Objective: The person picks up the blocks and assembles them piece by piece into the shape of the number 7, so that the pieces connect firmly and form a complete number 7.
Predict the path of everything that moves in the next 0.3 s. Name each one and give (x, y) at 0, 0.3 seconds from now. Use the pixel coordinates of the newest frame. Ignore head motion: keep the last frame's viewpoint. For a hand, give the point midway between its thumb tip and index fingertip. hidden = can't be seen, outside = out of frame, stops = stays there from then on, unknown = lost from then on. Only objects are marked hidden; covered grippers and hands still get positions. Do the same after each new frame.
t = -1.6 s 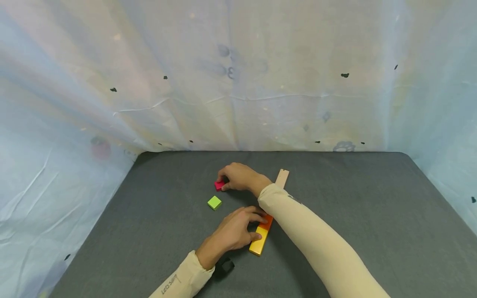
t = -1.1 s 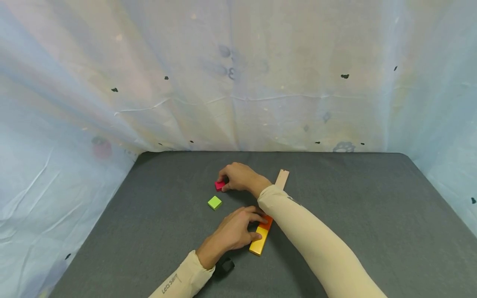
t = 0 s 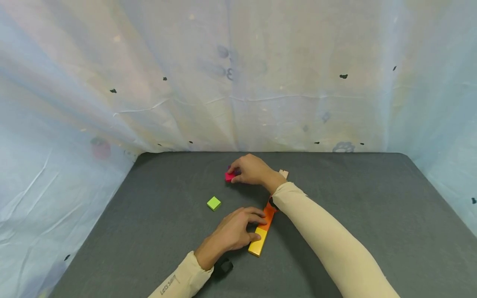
small red square block: (230, 176) (244, 175)
right hand: (226, 179) (240, 177)

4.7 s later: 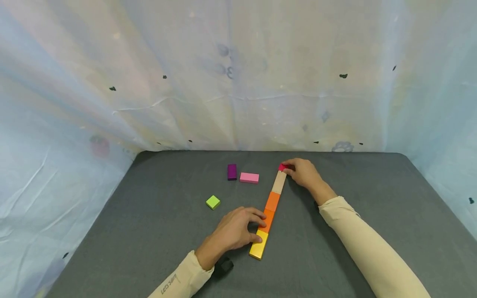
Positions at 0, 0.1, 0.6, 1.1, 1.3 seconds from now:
left hand: (262, 236) (262, 235) (262, 232) (254, 221) (240, 206)

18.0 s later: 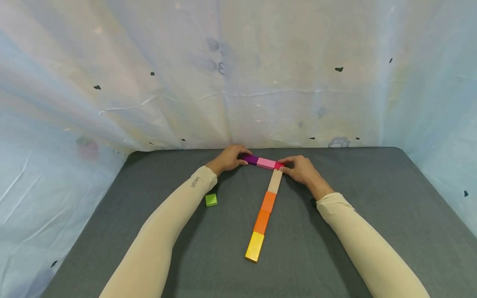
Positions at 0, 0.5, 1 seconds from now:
left hand: (248, 159) (239, 159) (225, 164)

